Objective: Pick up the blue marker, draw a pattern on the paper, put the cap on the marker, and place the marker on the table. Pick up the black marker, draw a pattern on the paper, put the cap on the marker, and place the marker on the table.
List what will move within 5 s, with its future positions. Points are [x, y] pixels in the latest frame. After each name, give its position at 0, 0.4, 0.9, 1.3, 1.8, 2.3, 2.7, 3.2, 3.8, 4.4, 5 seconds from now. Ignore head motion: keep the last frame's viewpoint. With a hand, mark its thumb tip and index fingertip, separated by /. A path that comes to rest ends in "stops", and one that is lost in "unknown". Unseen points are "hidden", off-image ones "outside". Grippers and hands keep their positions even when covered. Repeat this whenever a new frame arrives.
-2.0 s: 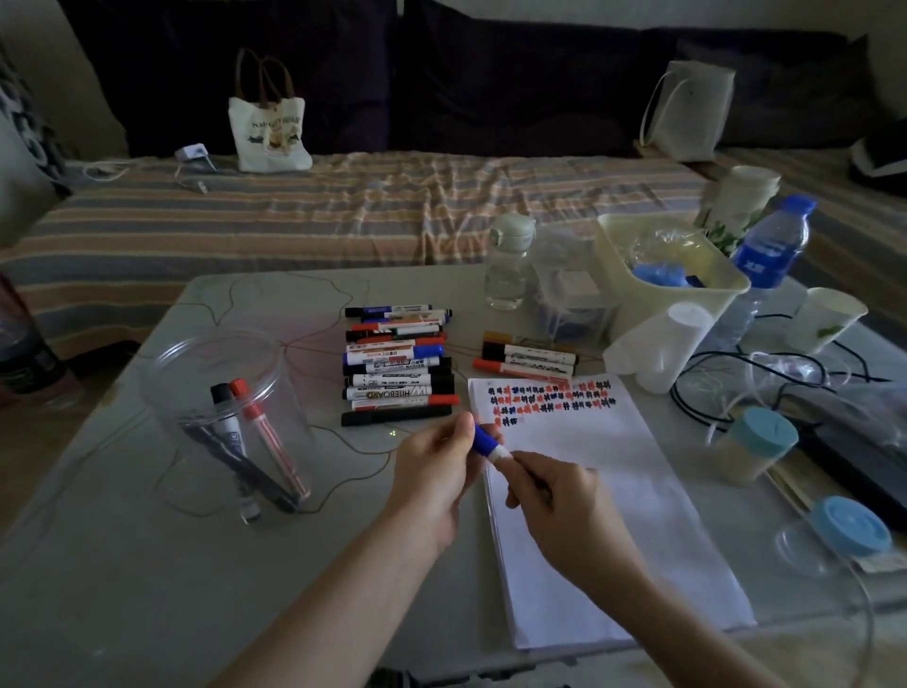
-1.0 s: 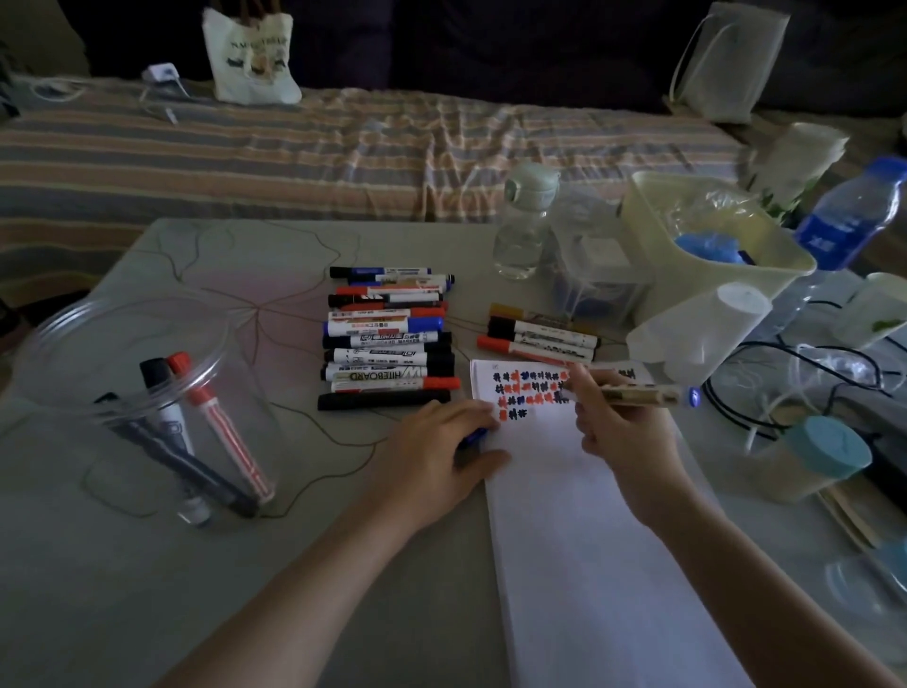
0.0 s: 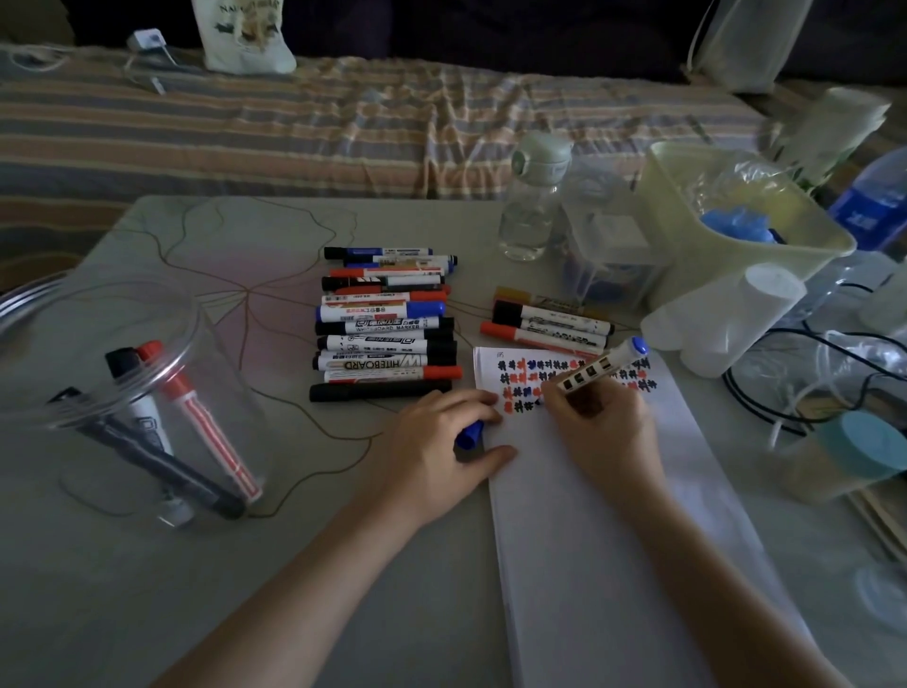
blue marker: [598, 369] [597, 369] [600, 369] [601, 365] [670, 403] [687, 488] [611, 467] [569, 449] [567, 307] [550, 304] [550, 304]
blue marker cap: [469, 436] [469, 435] [469, 434] [463, 418] [454, 392] [501, 438] [489, 444] [478, 428] [532, 303] [510, 293] [510, 293]
all-black marker: [381, 389] [381, 389] [381, 389] [381, 389] [381, 389] [381, 389] [381, 389] [381, 389] [381, 389] [403, 403] [506, 461]
left hand: [516, 448]/[502, 413] [516, 448]/[502, 415] [518, 450]/[502, 415] [484, 412]/[498, 399] [452, 380]/[442, 361] [492, 424]/[480, 409] [494, 431]/[478, 423] [481, 431]/[463, 407] [384, 398]/[388, 362] [372, 419]/[379, 395] [456, 401]/[468, 389]
right hand: [544, 383]/[552, 398] [544, 386]/[551, 395] [546, 385]/[553, 397] [551, 384]/[557, 407] [604, 374]/[583, 382] [615, 442]/[577, 451] [569, 447]/[544, 453] [625, 439]/[578, 456] [587, 312]/[589, 298] [460, 378]/[450, 349] [516, 466]/[491, 473]

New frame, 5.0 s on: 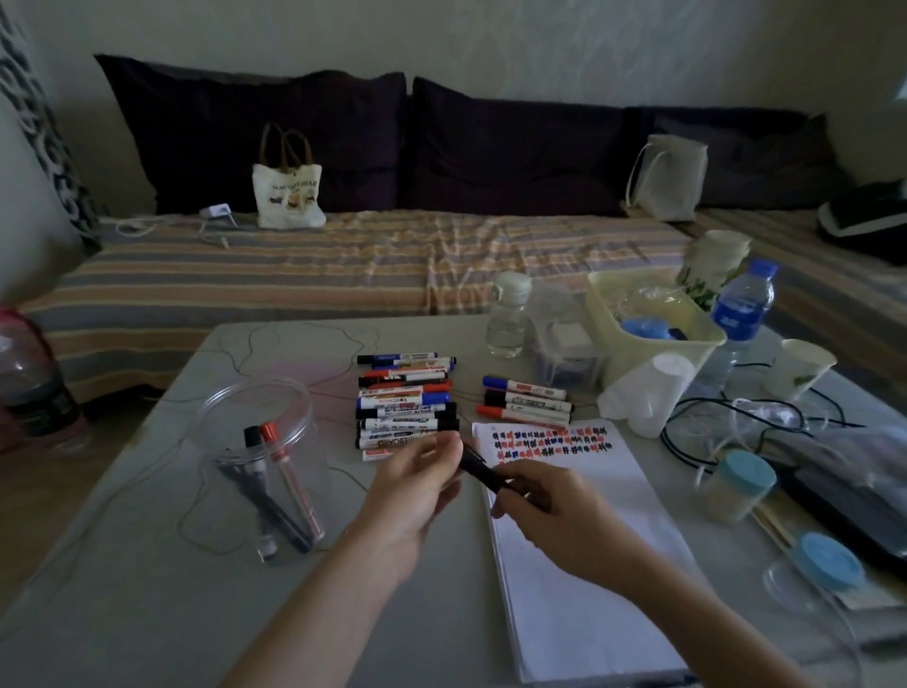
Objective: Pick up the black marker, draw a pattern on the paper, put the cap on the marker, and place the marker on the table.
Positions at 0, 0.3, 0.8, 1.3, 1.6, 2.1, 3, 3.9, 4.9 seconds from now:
all-black marker: [492, 479] [511, 476] [568, 461] [586, 417] [562, 424] [559, 429] [557, 431] [579, 433] [544, 472]
black marker cap: [469, 460] [481, 452] [463, 478] [467, 484] [469, 487] [468, 486] [468, 486] [440, 478] [492, 478]
left hand: [460, 445]/[466, 439] [474, 443]/[486, 443] [477, 476]/[482, 471] [503, 498]/[490, 464] [504, 502]/[489, 466] [503, 501]/[489, 468] [500, 492]/[487, 468] [463, 482]/[468, 472] [475, 475]/[469, 465]
right hand: [500, 486]/[484, 489] [497, 472]/[493, 491] [560, 471]/[537, 463] [561, 421]/[554, 429] [532, 438]/[537, 443] [529, 444]/[534, 445] [529, 449]/[532, 448] [550, 438]/[538, 440] [519, 471]/[506, 472]

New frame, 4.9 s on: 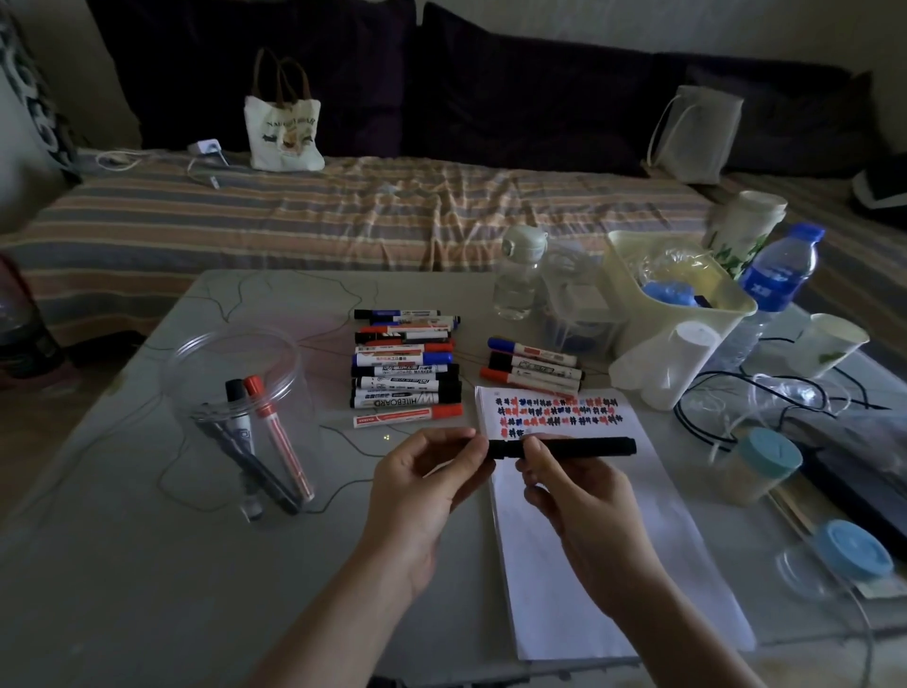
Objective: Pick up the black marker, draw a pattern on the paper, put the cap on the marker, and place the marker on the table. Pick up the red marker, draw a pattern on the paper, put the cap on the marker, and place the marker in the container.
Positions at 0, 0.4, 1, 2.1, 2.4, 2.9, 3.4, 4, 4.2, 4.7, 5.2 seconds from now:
all-black marker: [564, 447] [550, 455] [520, 441] [543, 360] stops
black marker cap: [500, 448] [484, 451] [478, 434] hidden hidden hidden hidden hidden hidden hidden hidden
red marker: [408, 416] [408, 416] [408, 416] [422, 417] [493, 393] [566, 436] [506, 454] [543, 471] [565, 450] [610, 390] [589, 406]
red marker cap: [448, 410] [448, 410] [448, 410] [454, 409] [471, 415] [507, 430] [479, 430] [436, 436] [476, 417] hidden hidden
left hand: [482, 445]/[475, 432] [485, 453]/[477, 441] [454, 431]/[456, 413] [405, 431]/[405, 407] [506, 392]/[487, 375] [490, 431]/[490, 433] [474, 420]/[487, 417] [440, 422]/[441, 420] [485, 411]/[490, 404] [509, 469]/[494, 429] [512, 473]/[493, 441]
right hand: [533, 443]/[517, 443] [524, 447]/[508, 452] [528, 446]/[521, 438] [503, 433]/[497, 411] [474, 444]/[484, 404] [577, 413]/[544, 427] [525, 464]/[512, 477] [543, 472]/[536, 478] [559, 466]/[543, 439] [573, 401]/[570, 392] [555, 411]/[555, 428]

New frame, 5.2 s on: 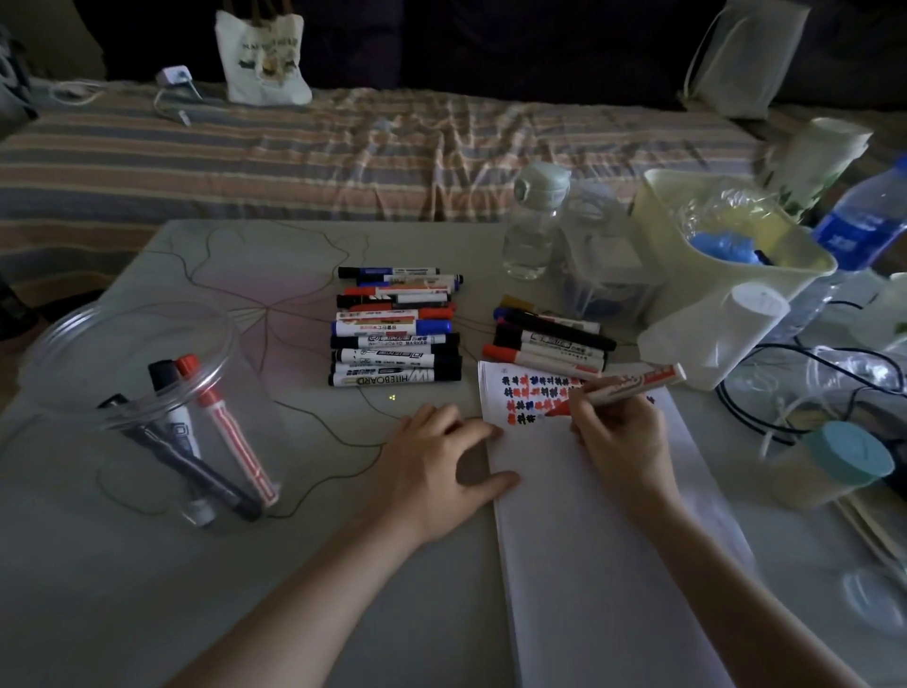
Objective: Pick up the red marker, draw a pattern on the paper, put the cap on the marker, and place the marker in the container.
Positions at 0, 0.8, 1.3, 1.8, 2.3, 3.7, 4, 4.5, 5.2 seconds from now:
red marker: [618, 390] [603, 385] [607, 387] [606, 386] [655, 370] [533, 429] [432, 395] [106, 281] [227, 392]
red marker cap: hidden hidden hidden hidden [472, 381] [462, 412] [377, 344] [0, 203] [186, 357]
left hand: [520, 472]/[497, 429] [518, 474]/[497, 429] [519, 474]/[497, 429] [520, 473]/[497, 429] [471, 393]/[488, 369] [445, 416]/[426, 392] [337, 367]/[305, 318] outside [395, 454]/[403, 412]
right hand: [574, 393]/[574, 414] [557, 401]/[564, 413] [560, 402]/[566, 409] [559, 403]/[564, 410] [605, 362]/[600, 365] [598, 459]/[554, 481] [446, 506]/[448, 492] [295, 381]/[294, 360] [488, 430]/[476, 417]

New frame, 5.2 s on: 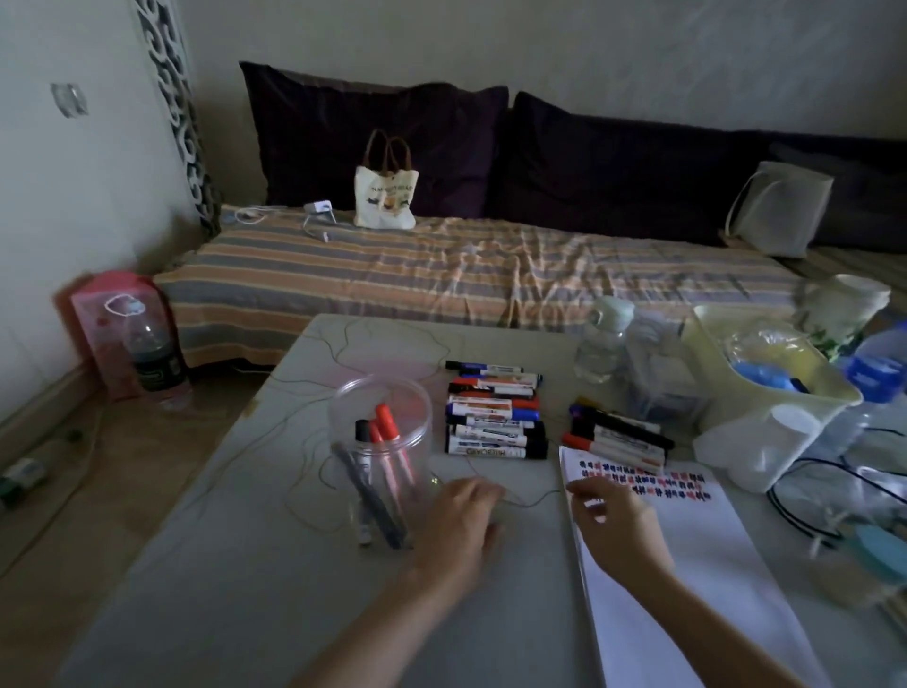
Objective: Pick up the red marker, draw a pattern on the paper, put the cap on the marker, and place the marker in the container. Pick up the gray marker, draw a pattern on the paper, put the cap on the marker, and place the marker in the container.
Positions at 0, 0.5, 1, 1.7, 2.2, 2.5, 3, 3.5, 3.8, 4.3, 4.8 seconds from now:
gray whiteboard marker with black ends: [496, 450] [496, 450] [598, 470] [621, 562] [657, 528] [684, 473] [692, 470] [681, 477] stops
black whiteboard marker cap: hidden hidden [553, 481] [574, 502] [533, 482] [540, 492] [551, 509] [562, 525] stops
left hand: [505, 508]/[510, 476] [499, 502]/[498, 485] [501, 500]/[501, 474] [575, 485]/[587, 484] [561, 482]/[563, 484] [586, 501]/[585, 487] [606, 534]/[582, 497] [603, 533]/[580, 501] [603, 535]/[580, 502] [606, 534]/[582, 502] [599, 518]/[583, 498]
right hand: [574, 500]/[563, 488] [503, 436]/[504, 414] [584, 466]/[592, 480] [609, 533]/[593, 557] [645, 529]/[637, 506] [680, 490]/[683, 457] [642, 473]/[658, 507] [635, 480]/[642, 504] stops

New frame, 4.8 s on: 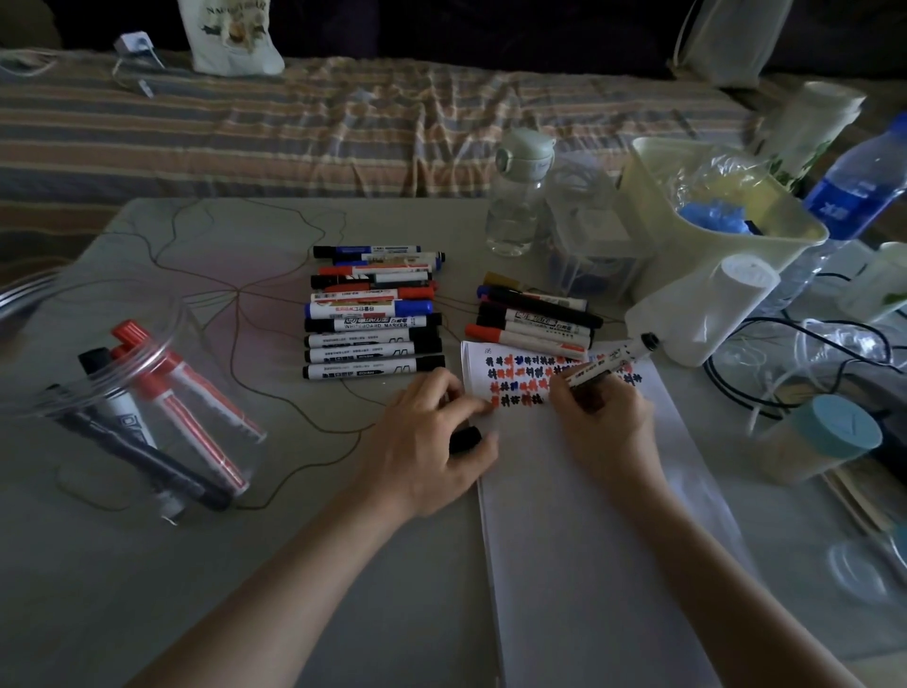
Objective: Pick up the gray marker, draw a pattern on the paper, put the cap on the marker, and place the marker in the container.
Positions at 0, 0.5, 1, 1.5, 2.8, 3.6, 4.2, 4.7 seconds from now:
gray whiteboard marker with black ends: [604, 363] [691, 338] [623, 497] [576, 498] [109, 400] [227, 422] stops
black whiteboard marker cap: [465, 438] [424, 406] [455, 438] [445, 457] [70, 278] [221, 354] stops
gray whiteboard marker with black ends: [373, 367] [373, 367] [373, 367] [373, 367] [373, 367] [373, 367] [431, 363] [528, 435]
left hand: [502, 432]/[488, 407] [440, 418]/[442, 395] [440, 447]/[436, 416] [430, 436]/[435, 434] outside [362, 461]/[368, 453] [356, 454]/[363, 454] [430, 406]/[447, 409]
right hand: [553, 378]/[566, 406] [604, 340]/[606, 356] [573, 470]/[531, 475] [506, 491]/[498, 482] [359, 443]/[345, 417] [388, 385]/[382, 345] [414, 365]/[424, 375] [543, 432]/[514, 446]

